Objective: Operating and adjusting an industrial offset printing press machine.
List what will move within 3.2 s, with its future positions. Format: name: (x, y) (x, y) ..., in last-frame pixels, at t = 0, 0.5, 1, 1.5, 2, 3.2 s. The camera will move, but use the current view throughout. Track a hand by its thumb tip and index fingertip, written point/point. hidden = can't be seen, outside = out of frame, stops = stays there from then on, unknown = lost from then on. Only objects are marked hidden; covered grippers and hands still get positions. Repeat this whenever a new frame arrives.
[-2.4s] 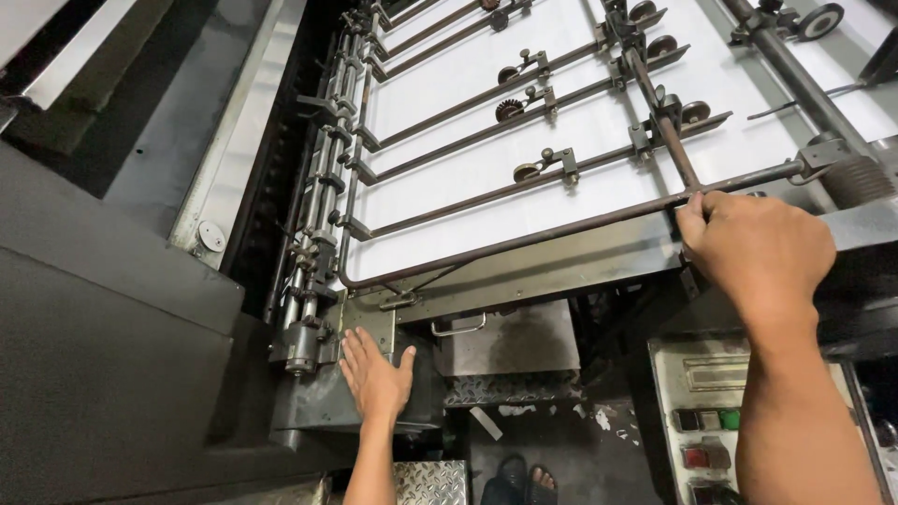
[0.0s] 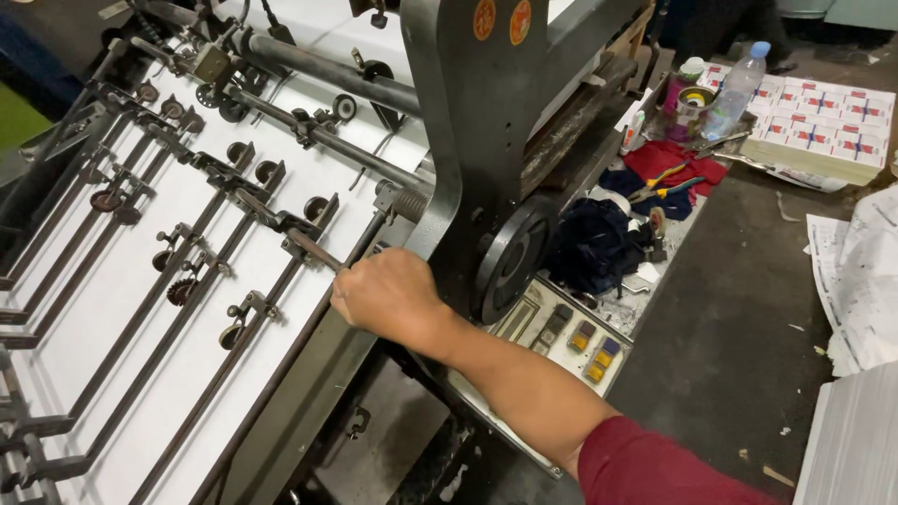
right hand: (339, 292)/(358, 297) (334, 304)/(350, 301) (318, 300)/(347, 305) stops

